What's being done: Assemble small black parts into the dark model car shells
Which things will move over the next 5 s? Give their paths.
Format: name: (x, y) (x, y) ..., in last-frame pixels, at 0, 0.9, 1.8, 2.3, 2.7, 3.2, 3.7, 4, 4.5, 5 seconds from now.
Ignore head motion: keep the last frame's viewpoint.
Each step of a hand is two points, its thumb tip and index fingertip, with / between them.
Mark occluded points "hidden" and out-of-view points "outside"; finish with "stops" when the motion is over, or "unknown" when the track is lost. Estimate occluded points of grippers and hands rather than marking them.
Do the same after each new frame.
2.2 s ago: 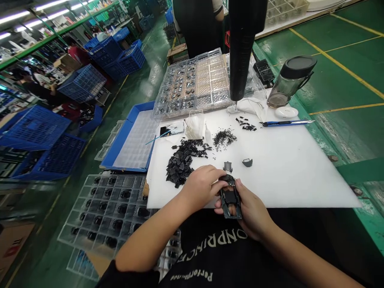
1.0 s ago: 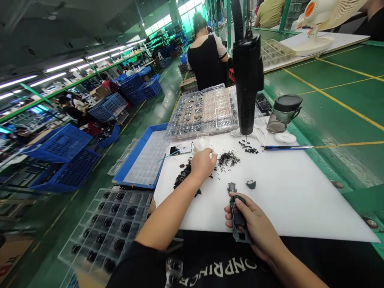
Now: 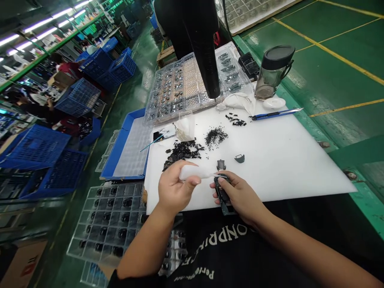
small white glue bottle: (193, 172) (209, 177) (192, 184) (201, 187) (201, 186) (168, 184) (163, 128) (158, 130) (195, 168) (186, 170)
thin pick stick: hidden hidden hidden hidden hidden hidden hidden (171, 129) (215, 168) (210, 170)
left hand: (200, 178)/(196, 169) (221, 184)/(214, 175) (206, 192)/(199, 177) (215, 193)/(209, 180) (216, 194)/(210, 179) (174, 186)/(166, 179) (174, 129)/(170, 126) (171, 128)/(170, 128) (211, 163)/(211, 163) (201, 165)/(201, 163)

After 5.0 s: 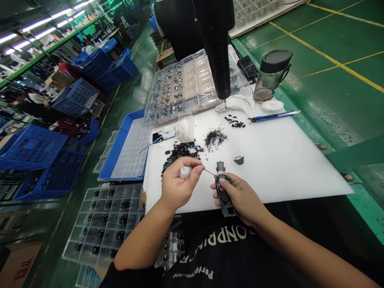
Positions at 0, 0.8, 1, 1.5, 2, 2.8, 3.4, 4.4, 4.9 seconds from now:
dark model car shell: (226, 196) (226, 195) (226, 195) (227, 195) (226, 195) (228, 196) (237, 192) (238, 191) (227, 189)
small white glue bottle: (185, 172) (191, 177) (191, 177) (143, 130) (169, 133) (194, 137) (197, 139) stops
thin blue brush: (151, 144) (151, 144) (151, 144) (151, 144) (151, 144) (151, 144) (157, 141) (132, 150) (158, 185)
thin pick stick: (209, 172) (209, 175) (209, 175) (166, 129) hidden hidden hidden hidden hidden
left hand: (201, 167)/(200, 164) (206, 172)/(206, 171) (206, 172)/(207, 172) (158, 128)/(158, 130) unknown
right hand: (219, 176)/(214, 177) (219, 177)/(216, 176) (219, 177)/(216, 177) (220, 175)/(216, 176) (220, 174)/(217, 175) (221, 175)/(218, 175) (230, 173)/(227, 170) (227, 176)/(230, 173) (227, 169)/(212, 172)

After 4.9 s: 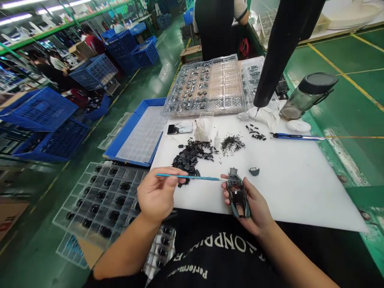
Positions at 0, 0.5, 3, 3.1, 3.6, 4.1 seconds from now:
thin blue brush: (191, 178) (211, 180) (175, 167) (180, 175) (204, 181) (205, 184)
left hand: (174, 174)/(175, 173) (195, 185)/(197, 180) (163, 165)/(165, 162) (168, 172)/(170, 169) (189, 183)/(192, 179) (191, 186)/(194, 183)

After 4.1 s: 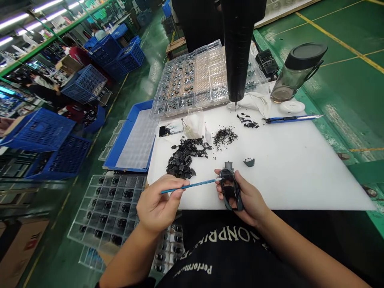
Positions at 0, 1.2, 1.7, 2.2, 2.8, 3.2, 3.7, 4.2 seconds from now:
dark model car shell: (230, 190) (230, 190) (231, 191) (234, 189) (260, 195) (289, 207) (261, 191) (233, 200)
thin blue brush: (192, 186) (200, 189) hidden hidden (158, 136) stops
dark curved car hood piece: (249, 162) (249, 162) (249, 162) (249, 162) (249, 162) (237, 161) (224, 160) (223, 182)
left hand: (181, 189)/(182, 185) (188, 194)/(192, 191) unknown
right hand: (233, 170)/(216, 171) (234, 169)/(216, 172) (232, 165)/(217, 169) (240, 171)/(223, 170) (272, 176)/(249, 169) (304, 184)/(277, 173) (267, 172)/(248, 170) (235, 176)/(219, 186)

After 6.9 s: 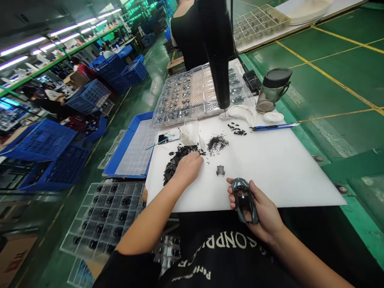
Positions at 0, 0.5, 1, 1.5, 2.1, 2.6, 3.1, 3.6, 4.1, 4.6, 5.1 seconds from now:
dark model car shell: (245, 201) (235, 199) (221, 204) (222, 205) (218, 192) (222, 194) (228, 203) (229, 193) (228, 194) (226, 196) (227, 198)
small black plastic part: (201, 154) (201, 174) hidden hidden hidden hidden hidden hidden hidden hidden hidden
black electric screwdriver: (217, 46) (217, 46) (217, 46) (217, 46) (217, 46) (217, 46) (217, 46) (217, 46) (194, 74) (190, 146) (198, 152)
left hand: (199, 162)/(202, 164) (199, 173)/(200, 171) (209, 198)/(213, 198) (208, 201)/(214, 194) (208, 201)/(210, 170) (210, 183)/(211, 178) (221, 178)/(215, 186) (206, 92)/(198, 84) (219, 102)/(216, 88) (201, 162)/(215, 136) (214, 170)/(218, 147)
right hand: (248, 181)/(231, 179) (234, 178)/(219, 179) (220, 183)/(207, 192) (220, 183)/(207, 195) (218, 195)/(215, 184) (222, 191)/(217, 185) (226, 183)/(215, 187) (229, 178)/(223, 179) (228, 179)/(221, 181) stops

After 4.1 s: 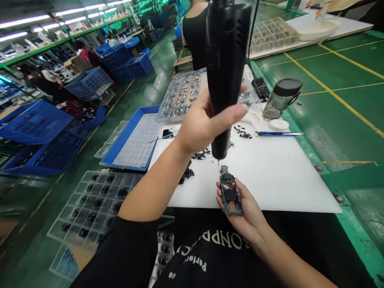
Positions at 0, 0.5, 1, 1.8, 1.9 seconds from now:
black electric screwdriver: (226, 72) (211, 140) (217, 147) (221, 151) (219, 151)
left hand: (248, 101)/(240, 88) (223, 156)/(230, 135) (233, 166)/(232, 146) (245, 172)/(233, 151) (242, 169)/(232, 144)

